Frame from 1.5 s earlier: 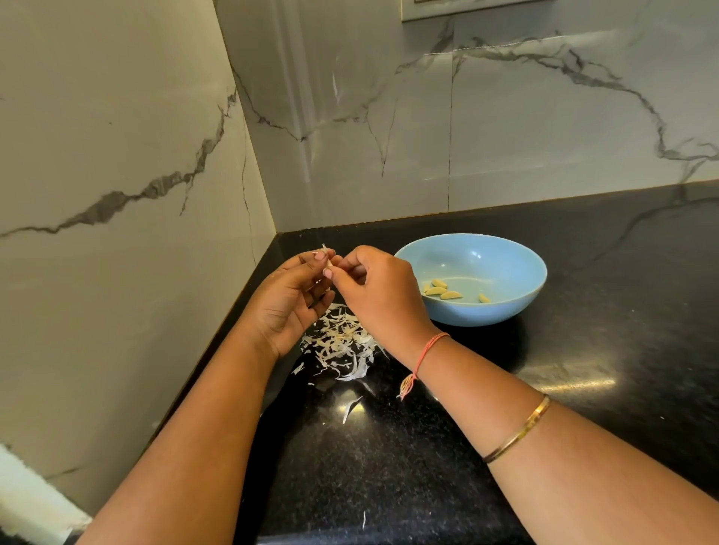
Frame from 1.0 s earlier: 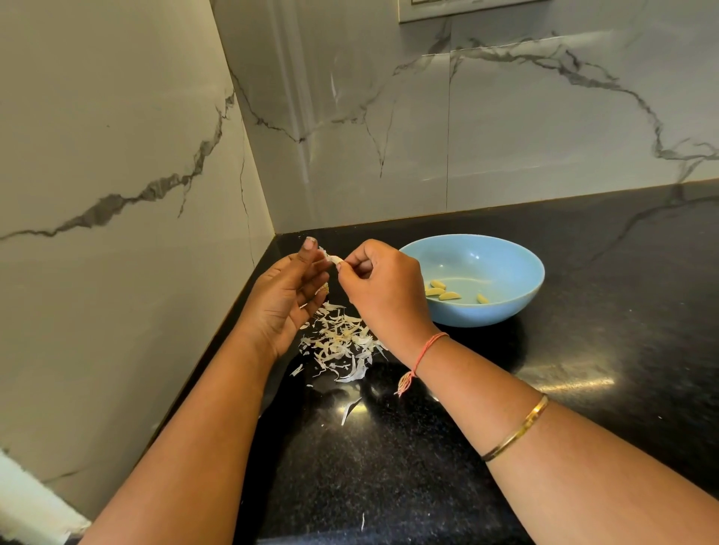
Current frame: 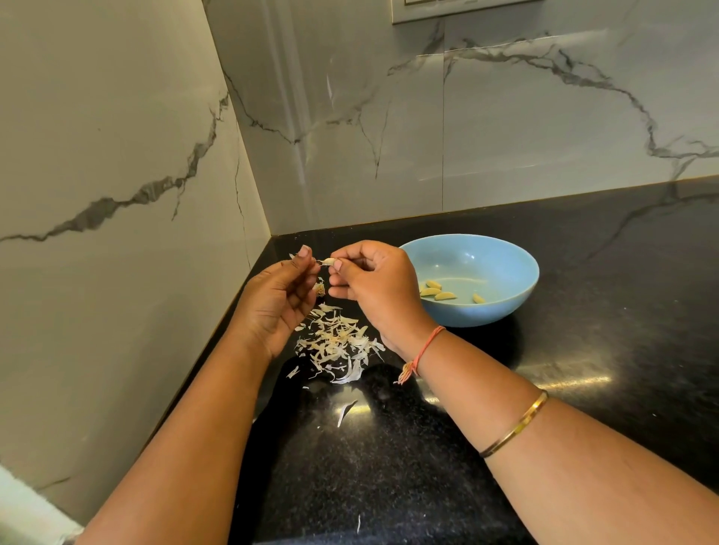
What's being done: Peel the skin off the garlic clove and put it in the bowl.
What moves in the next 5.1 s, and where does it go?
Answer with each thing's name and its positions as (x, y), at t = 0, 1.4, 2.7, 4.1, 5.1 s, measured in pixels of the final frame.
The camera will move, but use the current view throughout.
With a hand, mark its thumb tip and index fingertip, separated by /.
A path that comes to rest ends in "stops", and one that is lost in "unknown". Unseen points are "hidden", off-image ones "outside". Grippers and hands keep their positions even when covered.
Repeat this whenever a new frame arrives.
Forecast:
garlic clove: (329, 262) (331, 256) (337, 264) (316, 251) (331, 263)
left hand: (310, 248)/(316, 259) (328, 267)/(331, 251) (333, 272)/(334, 259) (311, 257)/(314, 246) (326, 263)/(333, 258)
right hand: (337, 261)/(329, 258) (338, 254)/(341, 235) (342, 253)/(347, 235) (336, 260)/(325, 261) (337, 260)/(334, 263)

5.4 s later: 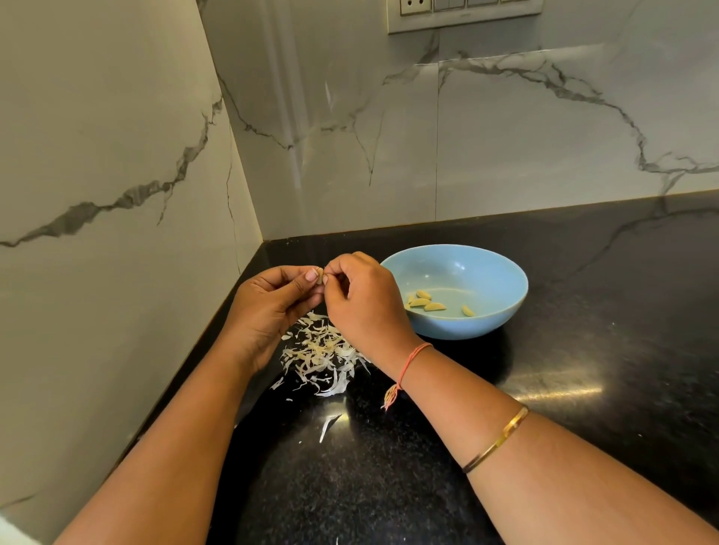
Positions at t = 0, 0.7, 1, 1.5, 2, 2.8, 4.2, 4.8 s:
right hand: (327, 271)/(323, 275) (324, 273)/(321, 275) (316, 276)/(317, 271) (322, 271)/(319, 263) (325, 265)/(322, 254) (314, 272)/(316, 269) stops

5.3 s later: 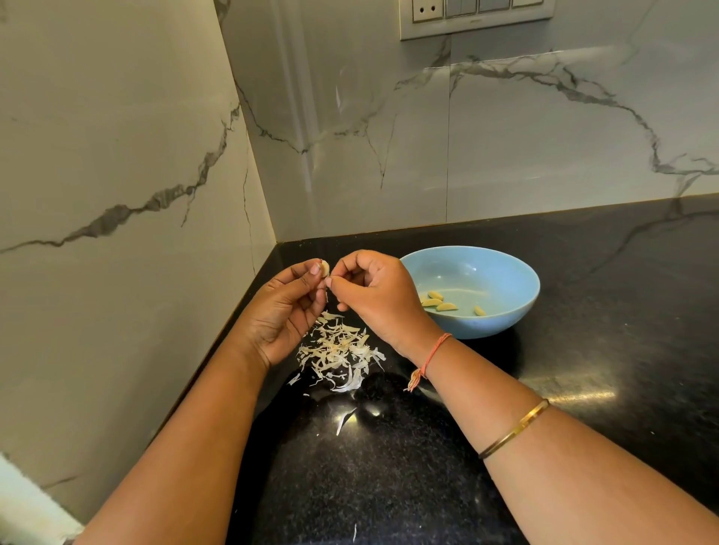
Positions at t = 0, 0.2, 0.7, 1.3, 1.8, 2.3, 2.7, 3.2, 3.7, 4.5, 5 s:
garlic clove: (325, 269) (318, 266) (334, 276) (328, 277) (329, 276) (327, 278) (325, 277) (326, 275) (332, 275) (341, 261) (334, 268)
left hand: (319, 274)/(327, 262) (312, 271)/(317, 262) (327, 282)/(332, 268) (322, 277)/(324, 262) (318, 280)/(324, 256) (320, 280)/(306, 254) (319, 282)/(308, 254) (319, 285)/(309, 257) (326, 268)/(331, 263) stops
right hand: (329, 277)/(329, 279) (331, 274)/(328, 271) (339, 270)/(335, 269) (334, 274)/(334, 256) (331, 278)/(330, 269) (335, 278)/(327, 272) (330, 279)/(325, 274) (331, 281)/(325, 269) (337, 271)/(327, 266) (339, 264)/(336, 238) (336, 271)/(330, 252)

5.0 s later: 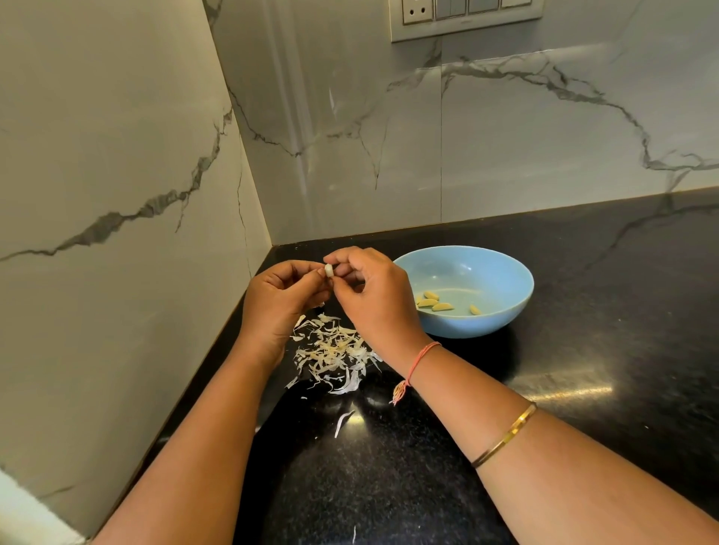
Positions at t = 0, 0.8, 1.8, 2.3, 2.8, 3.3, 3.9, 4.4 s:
left hand: (323, 270)/(330, 267) (326, 277)/(331, 275) (322, 272)/(330, 265) (307, 267)/(314, 267) (317, 277)/(323, 260) (320, 275)/(321, 260) (325, 279)/(312, 269) (312, 269)/(327, 268)
right hand: (332, 273)/(325, 255) (327, 277)/(320, 264) (327, 274)/(322, 260) (323, 276)/(325, 269) (330, 268)/(331, 264) (326, 270)/(327, 260) (339, 267)/(330, 268) (337, 269)/(332, 268)

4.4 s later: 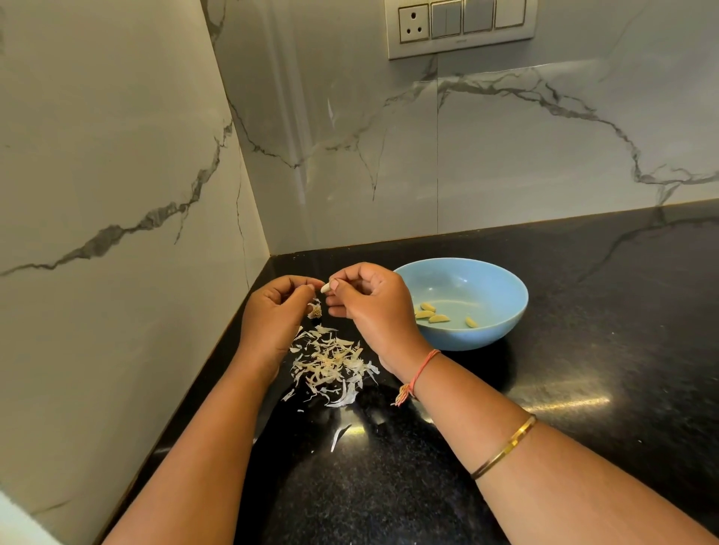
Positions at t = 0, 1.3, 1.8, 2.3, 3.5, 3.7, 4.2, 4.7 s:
left hand: (309, 281)/(324, 280) (327, 283)/(330, 279) (319, 280)/(325, 280) (309, 292)/(313, 278) (299, 273)/(305, 271) (290, 264)/(292, 276) (315, 272)/(332, 280) (297, 263)/(312, 281)
right hand: (335, 281)/(329, 280) (332, 280)/(328, 272) (330, 280)/(325, 274) (321, 287)/(325, 274) (320, 294)/(315, 295) (317, 289)/(316, 293) (321, 287)/(316, 295) (326, 284)/(322, 290)

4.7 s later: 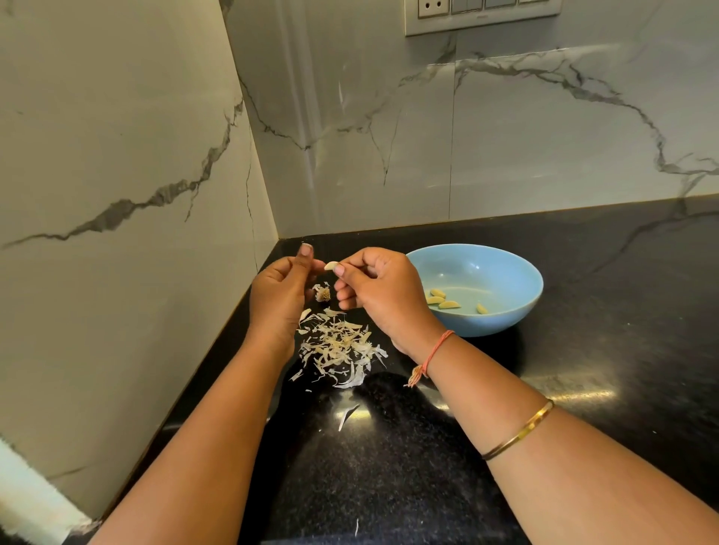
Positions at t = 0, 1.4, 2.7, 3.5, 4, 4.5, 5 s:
garlic clove: (331, 266) (345, 257) (336, 254) stops
left hand: (308, 244)/(322, 263) (338, 253)/(345, 268) (325, 246)/(333, 256) (332, 256)/(337, 257) (329, 255)/(313, 250) (328, 260)/(306, 262) (331, 259)/(324, 258)
right hand: (337, 266)/(332, 272) (348, 250)/(342, 257) (340, 259)/(339, 251) (339, 261)/(341, 257) (344, 258)/(339, 242) stops

